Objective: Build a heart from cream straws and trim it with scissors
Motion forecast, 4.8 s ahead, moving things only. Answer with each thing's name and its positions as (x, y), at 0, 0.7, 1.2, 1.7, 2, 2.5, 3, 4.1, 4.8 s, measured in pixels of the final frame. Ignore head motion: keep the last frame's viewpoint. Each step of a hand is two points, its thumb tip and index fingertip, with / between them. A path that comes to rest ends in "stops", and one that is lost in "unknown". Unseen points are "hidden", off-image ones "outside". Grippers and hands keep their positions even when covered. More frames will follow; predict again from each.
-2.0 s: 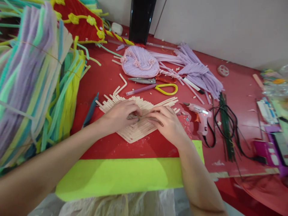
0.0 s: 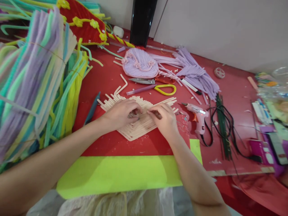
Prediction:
right hand: (150, 111)/(150, 113) (149, 112)/(150, 115) (150, 113)/(152, 116) (143, 120)/(146, 122) (144, 120)/(146, 123) (143, 120)/(145, 124) (141, 122)/(142, 125) (138, 124)/(140, 127) (164, 106)/(160, 100)

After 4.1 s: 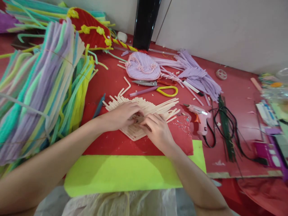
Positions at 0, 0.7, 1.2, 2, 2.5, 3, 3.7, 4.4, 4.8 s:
cream straw heart: (139, 118) (140, 118) (137, 112) (139, 113) stops
blue pen-shaped cutter: (99, 107) (99, 107) (99, 107) (96, 102) (94, 98) (102, 79) (96, 78) (98, 86) (98, 86)
purple pen: (144, 91) (144, 91) (144, 91) (144, 91) (140, 92) (138, 88) (147, 89) (151, 91) (151, 91)
left hand: (137, 119)/(142, 117) (139, 113)/(145, 112) (153, 132)/(162, 129) (104, 90)/(101, 85) (95, 102)/(94, 103) (105, 84)/(104, 81) (110, 86)/(114, 84) (111, 89)/(114, 91) (119, 96)/(118, 97)
right hand: (141, 124)/(143, 127) (167, 107)/(162, 101) (157, 106)/(156, 105) (150, 101)/(153, 103) (150, 94)/(148, 93) (147, 89)/(142, 88) (157, 92)/(156, 92) (178, 106)/(176, 111) (176, 108)/(179, 109)

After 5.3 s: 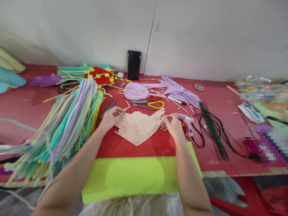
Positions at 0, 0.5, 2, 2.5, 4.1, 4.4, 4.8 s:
cream straw heart: (137, 127) (136, 122) (143, 95) (137, 100) (122, 95) (121, 95) (119, 82)
scissors with yellow and red handles: (148, 103) (148, 103) (148, 103) (148, 103) (148, 103) (149, 105) (170, 107)
left hand: (123, 114)/(122, 112) (120, 111)/(119, 108) (135, 100)/(135, 95) (129, 103)/(130, 99) (116, 102)/(115, 95) (116, 101)/(115, 95) (113, 89)/(111, 83)
right hand: (163, 116)/(166, 118) (161, 114)/(162, 121) (167, 91)/(158, 88) (160, 103)/(158, 100) unknown

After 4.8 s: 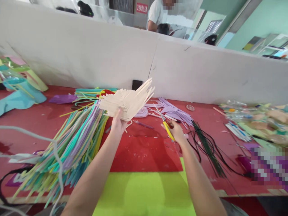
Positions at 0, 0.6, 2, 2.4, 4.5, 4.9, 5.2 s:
cream straw heart: (126, 103) (137, 102) (135, 141) stops
scissors with yellow and red handles: (165, 123) (161, 122) (143, 117) stops
pink glue gun: (185, 136) (185, 136) (185, 136) (185, 136) (172, 135) (163, 140) (161, 141)
left hand: (122, 108)/(120, 103) (132, 107)/(132, 101) (131, 148)/(133, 147) (128, 154)/(127, 156) (131, 139)/(134, 138) (139, 145)/(140, 145) (141, 149)/(141, 147)
right hand: (162, 125)/(167, 126) (154, 123)/(149, 125) (145, 120)/(145, 115) (151, 126)/(148, 123) (172, 141)/(178, 141) (163, 149)/(171, 144) (161, 151)/(168, 145)

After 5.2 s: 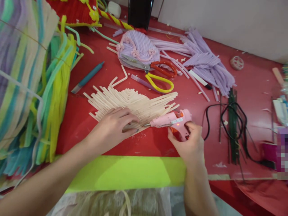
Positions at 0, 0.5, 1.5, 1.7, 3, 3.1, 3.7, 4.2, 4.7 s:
pink glue gun: (176, 121) (175, 121) (184, 121) (195, 119) (209, 122) stops
left hand: (137, 127)/(137, 123) (136, 127)/(137, 123) (137, 129)/(137, 123) (141, 129)/(140, 123) stops
right hand: (168, 130)/(183, 124) (171, 130)/(182, 125) (177, 130)/(191, 126) (183, 128)/(200, 126) unknown

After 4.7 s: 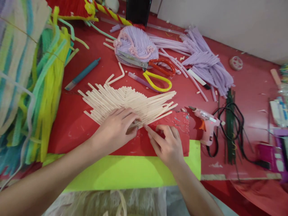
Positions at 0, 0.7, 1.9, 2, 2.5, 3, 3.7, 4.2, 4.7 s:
left hand: (134, 125)/(139, 122) (134, 125)/(139, 122) (134, 126)/(138, 122) (134, 125)/(139, 122) (133, 126)/(138, 121) (132, 125)/(139, 115) stops
right hand: (152, 135)/(145, 125) (157, 133)/(152, 121) (162, 127)/(159, 117) (162, 127)/(160, 116) (157, 122)/(152, 113) (155, 118)/(145, 116) (157, 115)/(145, 113) (160, 119)/(149, 123) (156, 125)/(151, 132)

